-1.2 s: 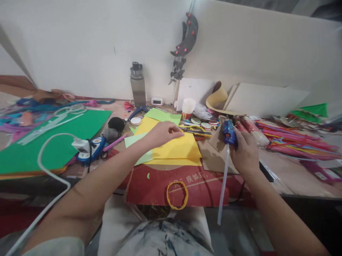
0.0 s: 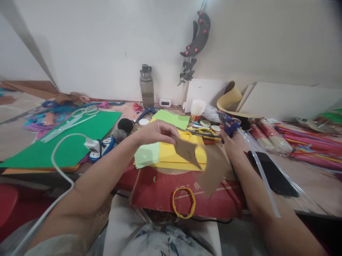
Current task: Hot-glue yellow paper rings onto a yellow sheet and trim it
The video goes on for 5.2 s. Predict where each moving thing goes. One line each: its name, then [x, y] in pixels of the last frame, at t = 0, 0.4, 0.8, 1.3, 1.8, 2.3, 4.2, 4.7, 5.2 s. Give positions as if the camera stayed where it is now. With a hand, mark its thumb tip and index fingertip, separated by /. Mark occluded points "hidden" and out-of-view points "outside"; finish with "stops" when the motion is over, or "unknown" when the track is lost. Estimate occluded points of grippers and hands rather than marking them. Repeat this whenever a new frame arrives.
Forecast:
blue hot glue gun: hidden hidden [222, 129] [219, 128] [219, 129] [226, 128] hidden [220, 111] [217, 112]
brown cardboard scrap: [188, 151] [206, 206] hidden hidden hidden hidden hidden hidden hidden
large yellow paper ring: [184, 202] [184, 202] [184, 202] [186, 197] [198, 142] [198, 145] stops
left hand: [178, 146]/[176, 141] [193, 195]/[194, 186] [204, 230]/[208, 223] [180, 212]/[195, 192] [201, 151]/[196, 136] [178, 131]/[174, 127] [170, 147]/[167, 135] stops

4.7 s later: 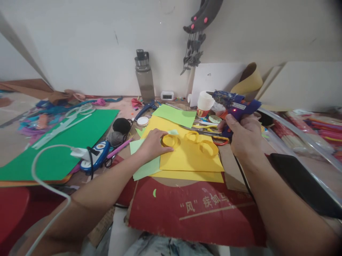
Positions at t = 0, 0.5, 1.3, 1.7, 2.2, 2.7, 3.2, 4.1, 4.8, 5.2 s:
blue hot glue gun: [238, 107] [234, 108] [226, 111] [233, 114] [251, 133] [216, 125] [188, 121] [185, 134] [182, 135] [182, 135]
right hand: [224, 115]/[221, 115] [223, 115]/[219, 116] [217, 118]/[218, 118] [222, 117]/[224, 119] [251, 142]/[254, 132] [207, 134]/[207, 132] [185, 128]/[184, 126] [187, 140]/[188, 141] [186, 141]/[187, 141] [184, 141]/[185, 140]

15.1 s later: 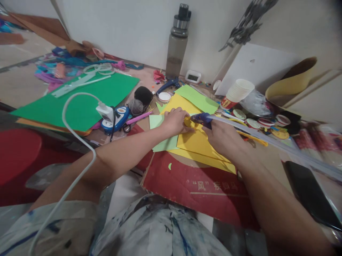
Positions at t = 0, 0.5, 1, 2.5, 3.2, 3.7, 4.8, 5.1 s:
blue hot glue gun: [203, 119] [203, 119] [229, 107] [266, 117] [259, 118] [252, 120] [232, 132] [227, 136]
large yellow paper ring: hidden hidden [223, 140] [223, 140] [222, 135] [193, 106] [182, 105] [182, 105]
medium yellow paper ring: [190, 122] [191, 123] [190, 123] [188, 128] [182, 130] [185, 133] [199, 135] [199, 135]
small yellow paper ring: hidden hidden [212, 126] [212, 126] [207, 123] [182, 110] [179, 116] [179, 116]
yellow paper sheet: [199, 138] [199, 138] [199, 138] [203, 142] [202, 140] [196, 126] [198, 135] [198, 135]
pale green paper sheet: [164, 138] [164, 138] [164, 138] [164, 138] [169, 136] [167, 138] [170, 143] [170, 143]
left hand: [193, 131]/[188, 119] [194, 132]/[189, 119] [192, 134]/[190, 113] [198, 133]/[199, 124] [198, 126]/[196, 124] [184, 122]/[178, 123] [201, 145]/[198, 130] [203, 143]/[196, 129]
right hand: [204, 126]/[203, 127] [203, 126]/[203, 126] [224, 117]/[225, 112] [255, 123]/[254, 118] [249, 124]/[248, 119] [243, 124]/[242, 119] [230, 140]/[229, 144] [228, 142]/[229, 144]

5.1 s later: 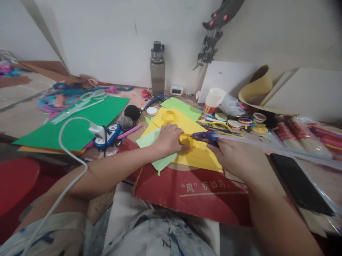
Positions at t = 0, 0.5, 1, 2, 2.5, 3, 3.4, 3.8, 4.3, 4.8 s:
blue hot glue gun: [207, 138] [208, 131] [209, 133] [208, 137] [205, 135] [202, 134] [199, 133] [198, 132] [200, 135] [201, 136]
left hand: [190, 148]/[183, 136] [193, 145]/[185, 132] [195, 148]/[194, 132] [195, 148]/[192, 136] [195, 145]/[191, 134] [194, 147]/[191, 134] [194, 147]/[190, 135] [195, 147]/[190, 135] [192, 146]/[188, 133] [192, 146]/[192, 133]
right hand: [208, 144]/[210, 145] [208, 138]/[213, 141] [211, 140]/[215, 143] [210, 144]/[214, 147] [207, 144]/[212, 146] [206, 142]/[208, 141] stops

